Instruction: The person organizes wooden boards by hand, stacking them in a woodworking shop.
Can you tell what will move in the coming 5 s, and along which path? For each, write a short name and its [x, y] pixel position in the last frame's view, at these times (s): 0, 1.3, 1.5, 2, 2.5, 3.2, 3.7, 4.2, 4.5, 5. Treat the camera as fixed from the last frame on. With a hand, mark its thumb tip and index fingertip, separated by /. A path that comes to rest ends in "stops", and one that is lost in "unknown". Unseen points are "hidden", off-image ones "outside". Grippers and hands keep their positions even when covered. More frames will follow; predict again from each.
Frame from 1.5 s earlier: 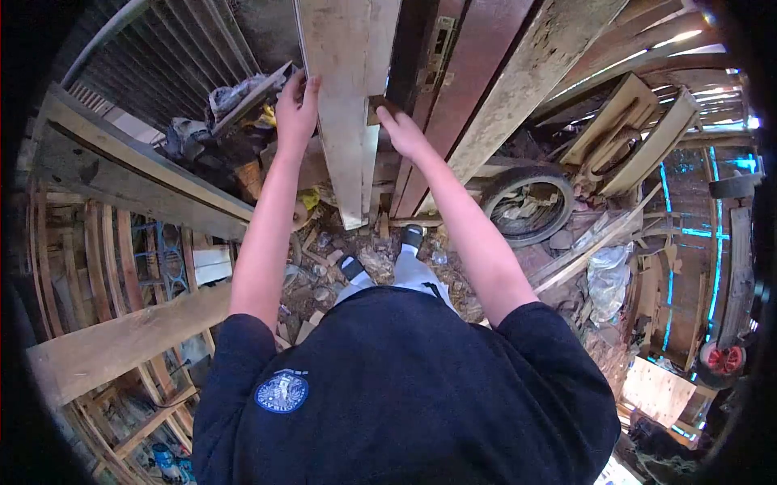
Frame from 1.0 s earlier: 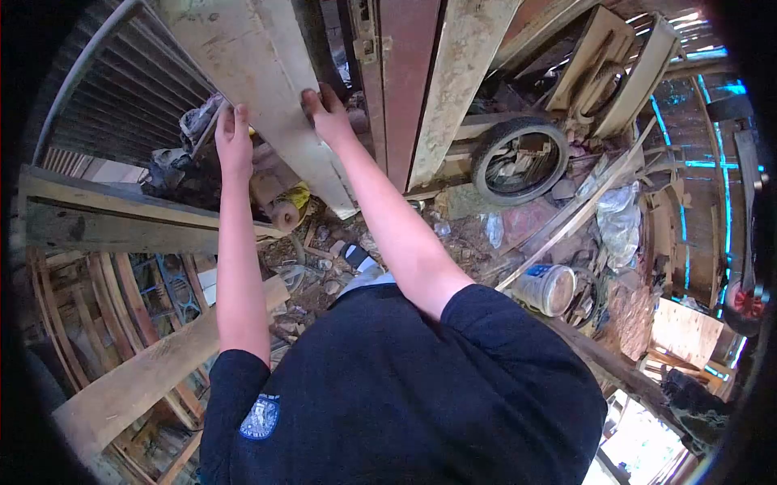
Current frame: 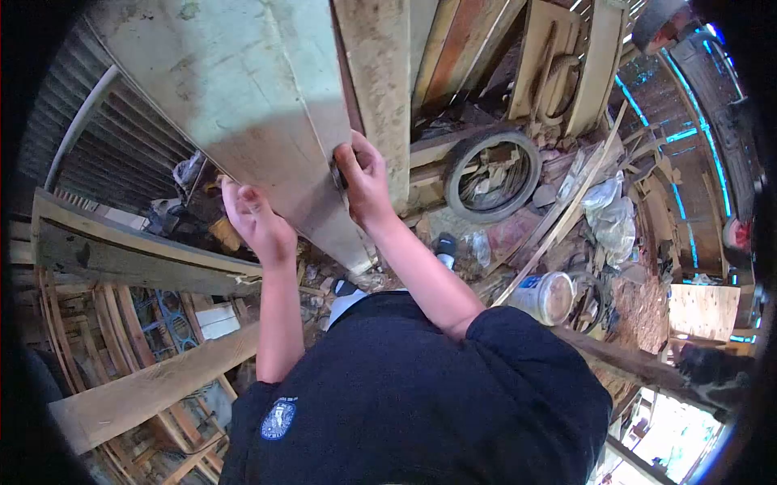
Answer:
pale green-white painted board: [261, 103] outside outside outside outside outside outside [481, 26] [547, 30] [559, 43]
left hand: [244, 190]/[248, 164] [497, 79]/[479, 62] [488, 103]/[475, 89] [474, 78]/[462, 69] [453, 57]/[438, 49] [477, 68]/[432, 53] [474, 68]/[430, 50] [480, 76]/[457, 63] [526, 75]/[497, 60] [545, 107]/[513, 86]
right hand: [337, 144]/[328, 132] [527, 87]/[517, 79] [519, 102]/[510, 98] [506, 82]/[499, 74] [493, 35]/[502, 16] [481, 34]/[481, 18] [485, 37]/[485, 27] [518, 79]/[520, 62] [564, 74]/[557, 60] [574, 90]/[552, 75]

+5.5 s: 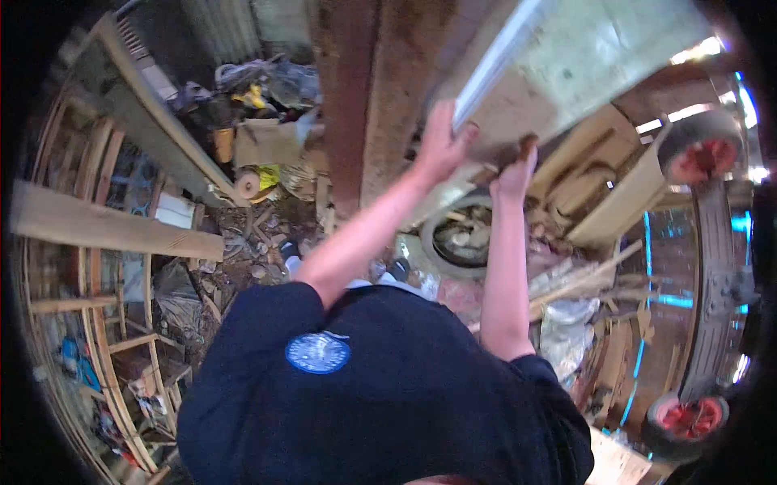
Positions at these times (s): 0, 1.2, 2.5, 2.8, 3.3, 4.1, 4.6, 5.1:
pale green-white painted board: [546, 85] [219, 26] outside [255, 52] stops
weathered brown wooden plank: [403, 79] [403, 79] [403, 79] [403, 79] [401, 68] [424, 57] [445, 20] outside
left hand: [479, 131]/[459, 104] [160, 113]/[171, 96] [224, 38]/[221, 27] [218, 76]/[218, 62] [374, 79]/[369, 77] [408, 73]/[397, 69] [422, 53]/[409, 43] [413, 47]/[403, 40]
right hand: [534, 145]/[522, 130] [207, 90]/[208, 97] [260, 45]/[290, 45] [379, 79]/[387, 80] [417, 70]/[422, 70] [437, 82]/[434, 81] [447, 88]/[440, 89] [440, 83]/[437, 81]

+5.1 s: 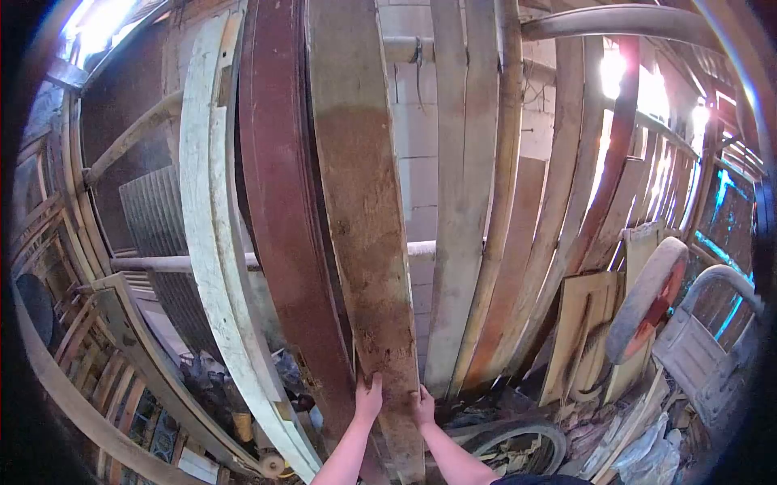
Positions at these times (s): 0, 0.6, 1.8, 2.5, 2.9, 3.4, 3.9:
weathered brown wooden plank: [364, 230] [380, 236] [411, 305] [412, 359] [412, 363] [416, 309] [416, 309]
dark red painted board: [285, 230] [285, 230] [285, 230] [285, 230] [285, 230] [307, 316] [296, 247]
left hand: [378, 374]/[370, 365] [377, 375]/[363, 360] [398, 355]/[383, 347] [396, 392]/[384, 384] [320, 393]/[309, 381] [301, 362]/[301, 359] [302, 365]/[302, 357]
right hand: [412, 392]/[411, 384] [412, 390]/[409, 387] [428, 378]/[426, 378] [431, 403]/[436, 394] [415, 414]/[420, 409] [340, 375]/[357, 365] [341, 378]/[350, 367]

